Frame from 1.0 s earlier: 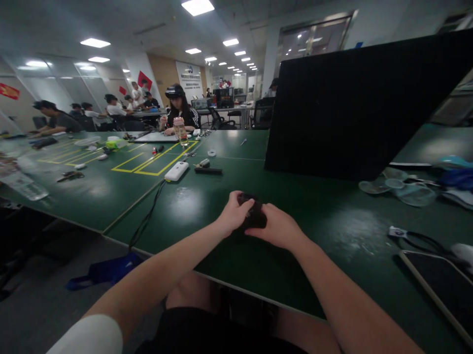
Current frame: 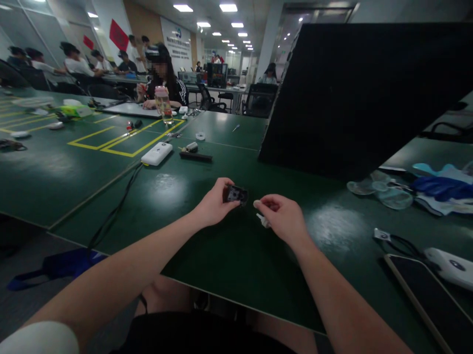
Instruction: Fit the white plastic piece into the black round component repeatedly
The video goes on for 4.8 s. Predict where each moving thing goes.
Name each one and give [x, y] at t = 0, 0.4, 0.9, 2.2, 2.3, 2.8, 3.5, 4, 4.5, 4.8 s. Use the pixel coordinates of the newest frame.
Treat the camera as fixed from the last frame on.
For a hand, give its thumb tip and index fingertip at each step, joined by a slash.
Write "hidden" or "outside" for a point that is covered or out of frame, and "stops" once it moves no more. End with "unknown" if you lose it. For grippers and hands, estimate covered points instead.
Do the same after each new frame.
black plastic housing: [236, 195] [238, 199] [241, 204] [239, 203] [238, 204] [235, 200] [190, 176] [165, 164] [254, 191] [266, 205]
white plastic gear shaft: [263, 220] hidden hidden [254, 205] [253, 205] [251, 204] [202, 186] [176, 176] [205, 189] [223, 196]
small white round gear: [256, 204] [247, 203] [244, 206] [240, 205] [239, 205] hidden hidden [167, 184] hidden hidden
left hand: [238, 201]/[234, 184] [242, 210]/[241, 192] [245, 215]/[245, 197] [246, 213]/[241, 198] [246, 213]/[241, 198] [242, 211]/[238, 196] [150, 189]/[166, 182] [170, 162]/[162, 158] [260, 195]/[250, 184] [270, 203]/[261, 190]
right hand: [257, 204]/[258, 204] [253, 206]/[250, 204] [252, 214]/[246, 213] [254, 205]/[252, 201] [252, 206]/[253, 203] [294, 186]/[287, 213] [278, 191]/[277, 214] [272, 197]/[273, 219] [280, 194]/[274, 199] [262, 217]/[268, 196]

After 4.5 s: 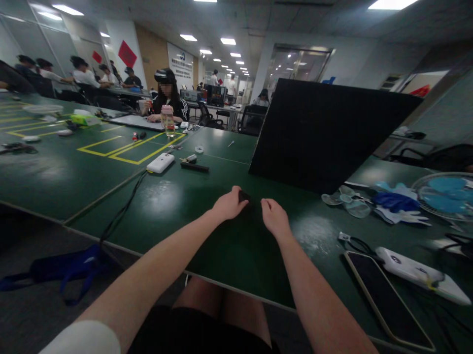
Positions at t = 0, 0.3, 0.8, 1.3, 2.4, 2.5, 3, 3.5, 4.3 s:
black plastic housing: [243, 197] [252, 208] [239, 203] [238, 200] [229, 192] [230, 195] [238, 208] [236, 204] [234, 201]
white plastic gear shaft: [200, 193] [215, 201] [241, 213] [242, 216] hidden hidden hidden [262, 210] [256, 209]
left hand: [248, 200]/[240, 191] [255, 206]/[248, 197] [236, 192]/[234, 193] [235, 191]/[232, 192] [232, 195]/[229, 185] [233, 198]/[230, 187] [242, 217]/[242, 203] [239, 208]/[237, 196] [235, 206]/[232, 194]
right hand: [263, 200]/[259, 204] [249, 218]/[254, 202] [240, 217]/[242, 210] [244, 219]/[246, 215] [237, 215]/[239, 218] [236, 218]/[238, 220] [244, 210]/[243, 214] [251, 208]/[255, 200] [254, 211]/[252, 208]

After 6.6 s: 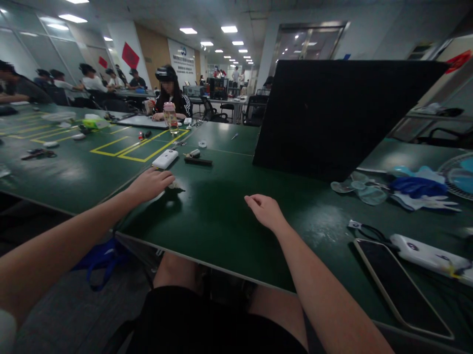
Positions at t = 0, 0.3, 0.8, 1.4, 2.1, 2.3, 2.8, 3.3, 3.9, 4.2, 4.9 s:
black plastic housing: [175, 174] [160, 170] [216, 183] [213, 180] [223, 179] [229, 181] [247, 188] [239, 182] [240, 199] [241, 199] [240, 190]
white plastic gear shaft: [175, 185] [250, 217] stops
small white round gear: [189, 188] [175, 188] [175, 188] [175, 188] hidden hidden hidden [240, 200] [229, 187] stops
left hand: [166, 187]/[174, 182] [165, 175]/[157, 165] [216, 187]/[211, 178] [215, 184]/[208, 173] [223, 178]/[218, 177] unknown
right hand: [246, 199]/[246, 204] [244, 202]/[244, 205] [246, 198]/[247, 209] [243, 208]/[244, 207] [235, 214]/[243, 193] [236, 212]/[243, 193] [243, 210]/[243, 205] [247, 208]/[247, 203] [249, 197]/[248, 195] [248, 199]/[246, 198] [253, 193]/[258, 191]

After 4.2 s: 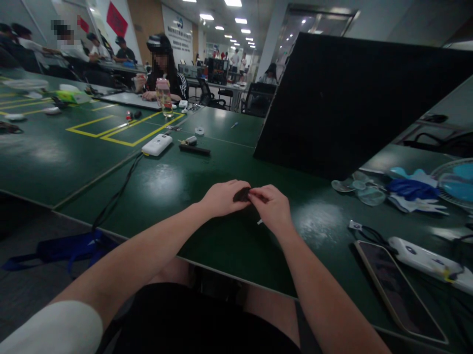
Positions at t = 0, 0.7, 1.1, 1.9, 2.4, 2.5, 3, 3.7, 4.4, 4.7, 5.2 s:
black plastic housing: [242, 195] [242, 184] [235, 180] [235, 182] [240, 193] [241, 194] [242, 192] [240, 187] stops
white plastic gear shaft: [260, 221] [260, 221] [260, 221] [253, 203] [257, 196] [256, 196] [257, 193] [253, 188] [251, 190] [251, 193] [257, 188]
small white round gear: [250, 190] [245, 186] [236, 182] [232, 183] [240, 196] [240, 196] [241, 194] [239, 191] [237, 190] [239, 190] [244, 189]
left hand: [249, 201]/[250, 188] [244, 189]/[241, 176] [236, 184]/[232, 172] [237, 185]/[233, 174] [243, 200]/[244, 187] [244, 201]/[244, 188] [245, 199]/[245, 186] [247, 195]/[243, 183] stops
right hand: [251, 195]/[249, 193] [256, 188]/[261, 186] [247, 205]/[249, 201] [251, 205]/[251, 199] [256, 198]/[254, 191] [255, 199]/[252, 192] [255, 193]/[257, 192] [253, 191]/[255, 185] [253, 192]/[253, 188] [252, 195]/[251, 190] [257, 191]/[255, 185]

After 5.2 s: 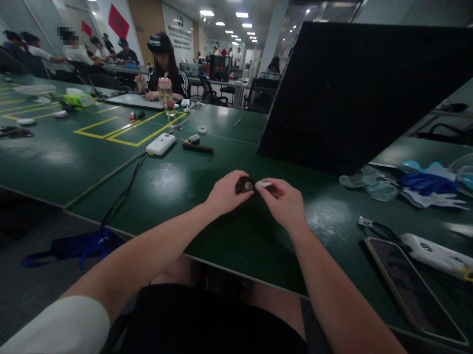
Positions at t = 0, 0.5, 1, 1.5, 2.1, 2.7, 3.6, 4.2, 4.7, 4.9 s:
black plastic housing: [245, 185] [246, 185] [245, 183] [246, 185] [198, 178] [164, 171] [193, 163] [195, 165] [260, 189] [255, 187]
white plastic gear shaft: [262, 185] [262, 184] [263, 182] [259, 186] [210, 179] [176, 170] hidden hidden hidden hidden
small white round gear: [248, 186] [249, 186] [248, 184] [249, 187] [201, 179] hidden hidden hidden hidden hidden
left hand: [251, 192]/[249, 179] [252, 192]/[248, 180] [251, 189]/[247, 177] [254, 191]/[250, 180] [203, 185]/[202, 169] [161, 175]/[171, 167] [197, 164]/[190, 157] [202, 164]/[193, 159] [264, 177]/[256, 176] [256, 173]/[254, 174]
right hand: [261, 188]/[260, 183] [262, 188]/[260, 181] [263, 186]/[261, 180] [260, 188]/[260, 185] [279, 178]/[267, 185] [268, 183]/[261, 193] [261, 188]/[259, 200] [266, 185]/[262, 198] [253, 206]/[257, 195] [248, 204]/[252, 197]

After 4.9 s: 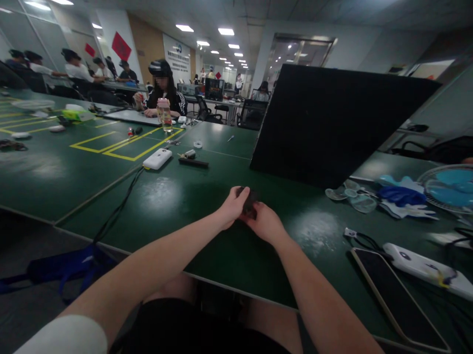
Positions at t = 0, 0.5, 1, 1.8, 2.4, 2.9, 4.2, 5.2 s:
black plastic housing: [247, 201] [245, 191] [245, 202] [247, 207] [247, 207] [241, 199] stops
small white round gear: hidden hidden [253, 202] hidden hidden [240, 199] stops
left hand: [247, 187]/[246, 188] [245, 186]/[244, 183] [249, 209]/[249, 196] [251, 213]/[251, 201] [251, 214]/[251, 201] [242, 203]/[239, 192] stops
right hand: [241, 217]/[245, 210] [241, 217]/[243, 215] [255, 202]/[253, 202] [252, 208]/[254, 210] [251, 207]/[263, 201] [253, 212]/[254, 209] [256, 205]/[258, 201] [252, 206]/[253, 196]

